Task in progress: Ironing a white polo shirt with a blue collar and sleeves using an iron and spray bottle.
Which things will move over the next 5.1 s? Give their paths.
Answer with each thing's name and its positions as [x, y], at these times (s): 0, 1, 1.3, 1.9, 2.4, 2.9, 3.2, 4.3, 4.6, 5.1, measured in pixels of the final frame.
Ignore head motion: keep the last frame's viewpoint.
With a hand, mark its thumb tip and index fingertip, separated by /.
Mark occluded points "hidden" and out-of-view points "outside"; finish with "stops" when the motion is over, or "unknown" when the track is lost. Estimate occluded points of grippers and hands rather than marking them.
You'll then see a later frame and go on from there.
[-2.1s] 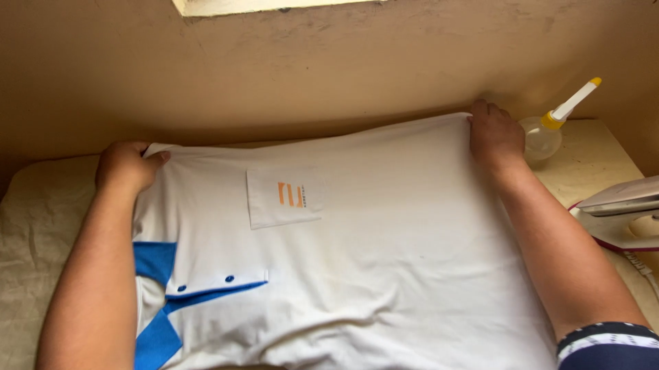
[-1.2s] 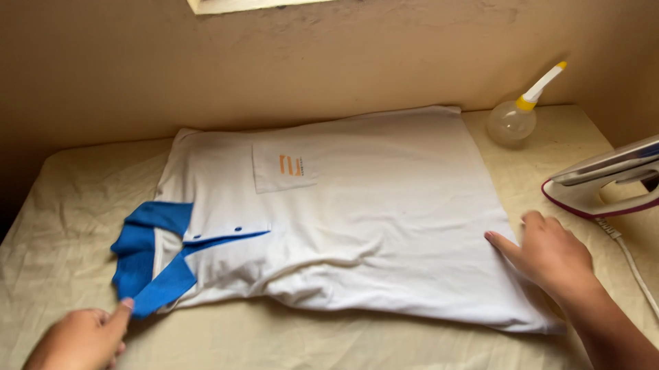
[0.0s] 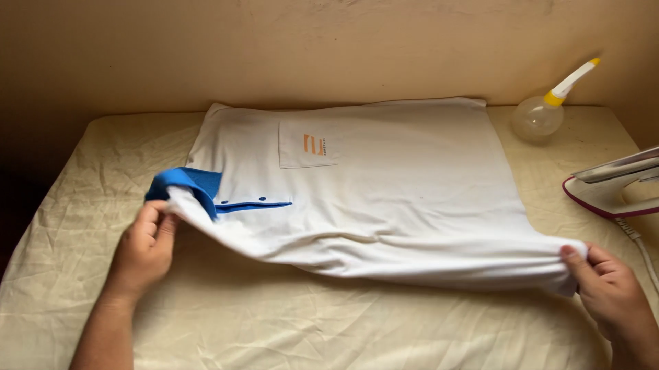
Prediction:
white polo shirt with blue collar: [345, 197] [346, 216] stops
white and magenta clothes iron: [622, 185] [622, 185] [622, 185] [645, 154] [428, 249] [435, 203] [423, 207] [507, 173] [464, 195] [442, 184]
left hand: [173, 220]/[175, 211] [161, 304]/[144, 301] [180, 283]/[136, 265] [373, 262]/[360, 210] [349, 271]/[332, 183] [310, 202]/[301, 181] [308, 202]/[299, 180] [373, 316]/[373, 233] [372, 321]/[395, 284] [365, 328]/[386, 302]
right hand: [569, 252]/[556, 248] [559, 301]/[560, 311] [605, 279]/[638, 282] outside [406, 249]/[432, 237] [408, 194]/[433, 188] [401, 198]/[426, 187] [486, 134]/[522, 155] [447, 181]/[478, 176] [418, 177]/[447, 167]

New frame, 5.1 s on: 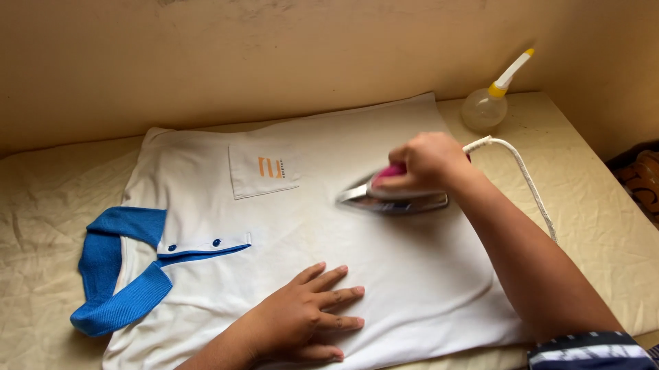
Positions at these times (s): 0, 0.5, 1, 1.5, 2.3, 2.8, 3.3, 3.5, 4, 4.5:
white and magenta clothes iron: [404, 189] [386, 205] [354, 221] [337, 210] [292, 208] [220, 193] [223, 203] [225, 205] [225, 202] [212, 185]
left hand: [345, 361]/[363, 326] [333, 343]/[337, 324] [252, 236]/[238, 216] [128, 208]/[111, 208] [166, 206]/[144, 194] [148, 207]/[128, 183] [146, 207]/[127, 191] [150, 202]/[128, 188] [154, 155]/[150, 151] [145, 144]/[144, 141]
right hand: [381, 187]/[407, 173] [359, 209]/[385, 192] [332, 227]/[354, 206] [309, 211]/[335, 195] [259, 209]/[270, 190] [178, 183]/[199, 175] [186, 196]/[205, 190] [192, 202]/[210, 194] [193, 201]/[209, 192] [169, 174]/[194, 171]

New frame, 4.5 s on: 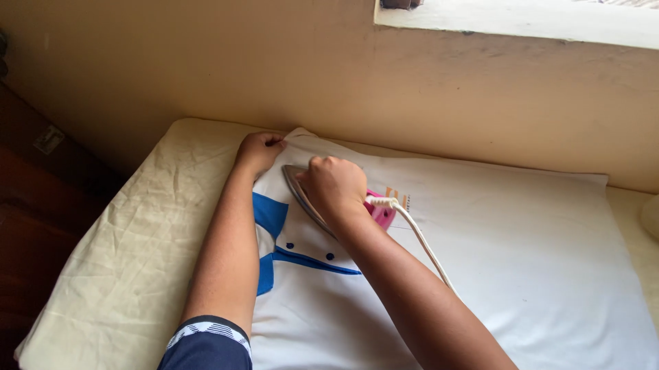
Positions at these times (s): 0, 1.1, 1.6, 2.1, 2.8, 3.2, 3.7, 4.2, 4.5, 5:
white and magenta clothes iron: [332, 200] [418, 239] [476, 247] [478, 366] [590, 311] outside [634, 330] [618, 269] [570, 285] [529, 239]
left hand: [282, 143]/[280, 140] [297, 143]/[294, 133] [392, 201]/[394, 179] [380, 213]/[381, 178] [387, 286]/[373, 247] [384, 287]/[375, 246] [378, 282]/[370, 241] [378, 285]/[370, 243] [375, 291]/[368, 244] [375, 293]/[367, 244]
right hand: [302, 179]/[322, 183] [395, 225]/[414, 220] [449, 236]/[474, 232] outside/[479, 362] [553, 282]/[581, 290] outside [595, 294]/[640, 309] [589, 223]/[630, 252] [544, 270]/[577, 268] [503, 223]/[526, 220]

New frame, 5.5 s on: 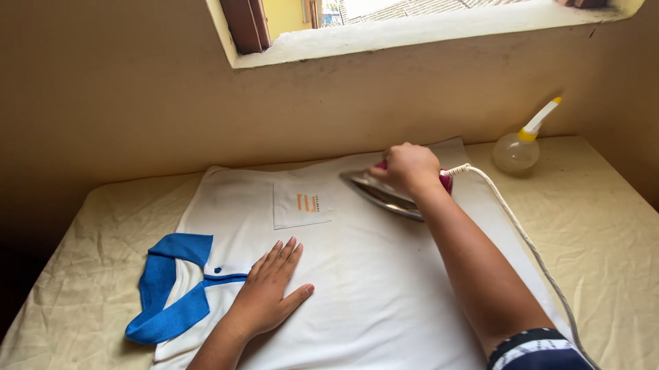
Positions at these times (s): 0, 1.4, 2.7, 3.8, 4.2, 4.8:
white and magenta clothes iron: [396, 188] [404, 236] [387, 271] [389, 277] [444, 268] [485, 235]
left hand: [312, 287]/[299, 247] [300, 271]/[294, 241] [295, 328]/[282, 265] [279, 328]/[268, 275] [277, 312]/[266, 266] [307, 246]/[290, 219]
right hand: [372, 173]/[395, 173] [378, 227]/[410, 214] [358, 274]/[382, 252] [370, 286]/[391, 262] [415, 264]/[449, 252] [453, 222]/[484, 215]

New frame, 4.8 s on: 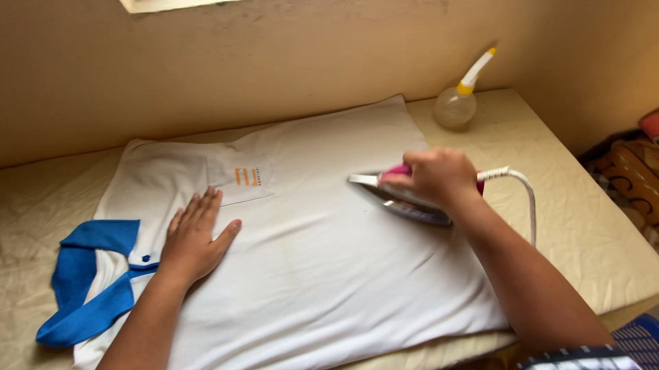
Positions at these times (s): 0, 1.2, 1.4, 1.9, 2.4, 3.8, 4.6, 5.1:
white and magenta clothes iron: [414, 193] [341, 209] [322, 241] [304, 245] [304, 248] [388, 268] [415, 256] [414, 155]
left hand: [240, 222]/[220, 195] [157, 211]/[152, 206] [167, 214]/[152, 205] [171, 214]/[140, 203] [170, 212]/[139, 200] [179, 218]/[145, 201] stops
right hand: [384, 183]/[414, 174] [308, 202]/[338, 192] [300, 250]/[319, 227] [282, 254]/[305, 229] [285, 255]/[308, 228] [358, 268]/[395, 251] [381, 256]/[419, 243] [387, 132]/[422, 137]

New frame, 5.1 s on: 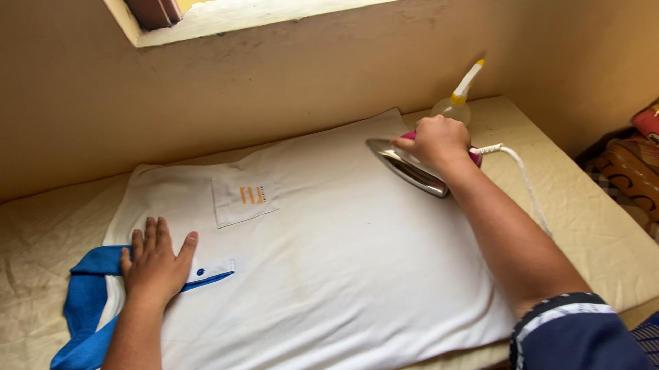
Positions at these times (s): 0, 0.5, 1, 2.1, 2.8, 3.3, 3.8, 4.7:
white and magenta clothes iron: [420, 164] [349, 182] [363, 266] [445, 231] [533, 135] [547, 163] [517, 179] [517, 179]
left hand: [192, 236]/[158, 221] [189, 233]/[158, 226] [191, 235]/[159, 222] [187, 231]/[156, 220] [190, 231]/[157, 220] [187, 232]/[156, 219] [150, 235]/[141, 226] [133, 239]/[107, 233]
right hand: [391, 144]/[426, 147] [320, 173]/[347, 165] [337, 283]/[363, 257] [414, 217]/[453, 213] [559, 117]/[559, 144] [595, 157]/[577, 156] unknown

